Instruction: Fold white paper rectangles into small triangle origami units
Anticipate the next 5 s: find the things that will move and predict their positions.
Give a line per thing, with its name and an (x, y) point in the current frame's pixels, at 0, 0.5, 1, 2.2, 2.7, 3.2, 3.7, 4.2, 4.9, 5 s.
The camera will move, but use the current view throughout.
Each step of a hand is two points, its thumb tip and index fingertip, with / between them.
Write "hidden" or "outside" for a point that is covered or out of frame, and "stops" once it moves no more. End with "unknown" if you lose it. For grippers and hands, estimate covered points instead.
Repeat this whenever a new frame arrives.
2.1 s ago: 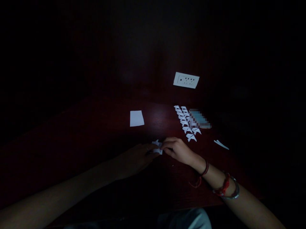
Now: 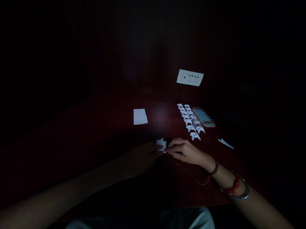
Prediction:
left hand: (154, 159)/(165, 153) (155, 157)/(165, 152) (154, 158)/(165, 152) (158, 145)/(162, 145) (158, 146)/(162, 142) (156, 152)/(164, 148) (154, 155)/(166, 151) (152, 153)/(162, 148) (154, 150)/(163, 149) (155, 151)/(162, 149)
right hand: (170, 153)/(166, 153) (172, 152)/(166, 150) (173, 151)/(170, 149) (170, 151)/(164, 149) (170, 151)/(163, 148) (170, 150)/(163, 149) (170, 150)/(163, 149) (170, 148)/(164, 147) (169, 148)/(162, 146) (169, 147)/(161, 145)

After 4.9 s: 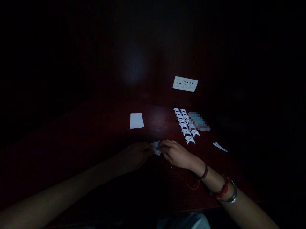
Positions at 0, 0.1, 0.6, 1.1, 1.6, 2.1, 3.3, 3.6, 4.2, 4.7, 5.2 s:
right hand: (164, 153)/(156, 151) (164, 152)/(156, 150) (161, 156)/(156, 152) (164, 153)/(161, 154) (166, 151)/(166, 153) (164, 150)/(165, 152) (170, 150)/(163, 151) (163, 153)/(160, 149) (163, 151)/(160, 153) (164, 155)/(160, 155) (164, 154)/(159, 153)

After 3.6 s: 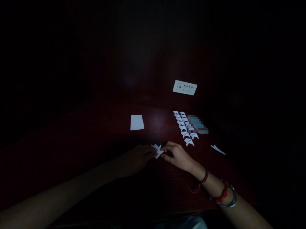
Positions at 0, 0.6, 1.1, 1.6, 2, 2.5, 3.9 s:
left hand: (146, 159)/(161, 154) (145, 159)/(160, 155) (146, 160)/(159, 155) (147, 162)/(158, 156) (145, 160)/(158, 155) (152, 157)/(156, 148) (151, 159)/(159, 152)

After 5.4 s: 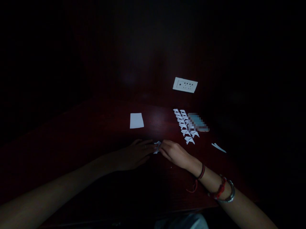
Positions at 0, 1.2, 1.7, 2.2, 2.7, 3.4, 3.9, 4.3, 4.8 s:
right hand: (161, 150)/(161, 152) (163, 148)/(160, 149) (164, 153)/(159, 152) (166, 155)/(163, 155) (168, 154)/(161, 153) (170, 150)/(163, 147) (164, 153)/(162, 153) (161, 149)/(161, 150) (161, 147)/(161, 149)

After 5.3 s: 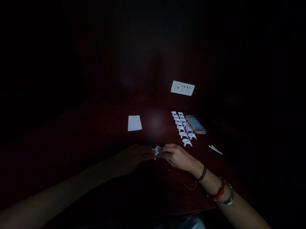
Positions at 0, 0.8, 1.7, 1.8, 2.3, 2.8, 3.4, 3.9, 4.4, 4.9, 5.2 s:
left hand: (141, 159)/(156, 158) (140, 159)/(157, 158) (139, 160)/(157, 159) (139, 160)/(157, 159) (140, 160)/(156, 159) (140, 159)/(156, 157) (144, 160)/(157, 157) (142, 159)/(157, 158) (137, 161)/(156, 159) (136, 149)/(152, 143) (137, 150)/(150, 145)
right hand: (164, 158)/(157, 158) (168, 158)/(160, 159) (168, 148)/(161, 147) (164, 145)/(160, 141) (160, 149)/(157, 149) (162, 152)/(158, 154) (165, 154)/(158, 154) (165, 154)/(159, 153) (162, 153)/(158, 145) (161, 148)/(160, 145) (168, 151)/(160, 146)

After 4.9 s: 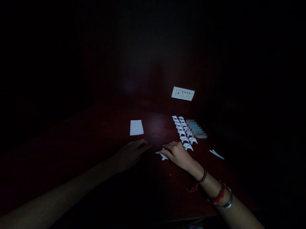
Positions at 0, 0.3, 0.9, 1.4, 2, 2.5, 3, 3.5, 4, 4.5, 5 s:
white folded paper origami unit: (163, 155) (163, 156) (159, 156) (156, 153) (156, 150) (156, 150) (156, 152) (153, 153) (156, 152) (169, 155) (205, 145)
left hand: (139, 153)/(154, 147) (139, 153)/(152, 149) (150, 157)/(156, 154) (153, 155)/(154, 157) (153, 152)/(152, 153) (151, 153)/(153, 153) (152, 154)/(153, 155) (142, 142)/(144, 143) (142, 144)/(144, 143) (151, 148)/(156, 145) (192, 144)/(194, 142)
right hand: (162, 152)/(162, 149) (169, 154)/(162, 150) (160, 155)/(161, 154) (160, 156)/(159, 155) (160, 152)/(158, 152) (159, 153)/(157, 154) (159, 155)/(157, 153) (154, 156)/(150, 147) (158, 157)/(157, 149) (171, 160)/(169, 152) (209, 150)/(205, 144)

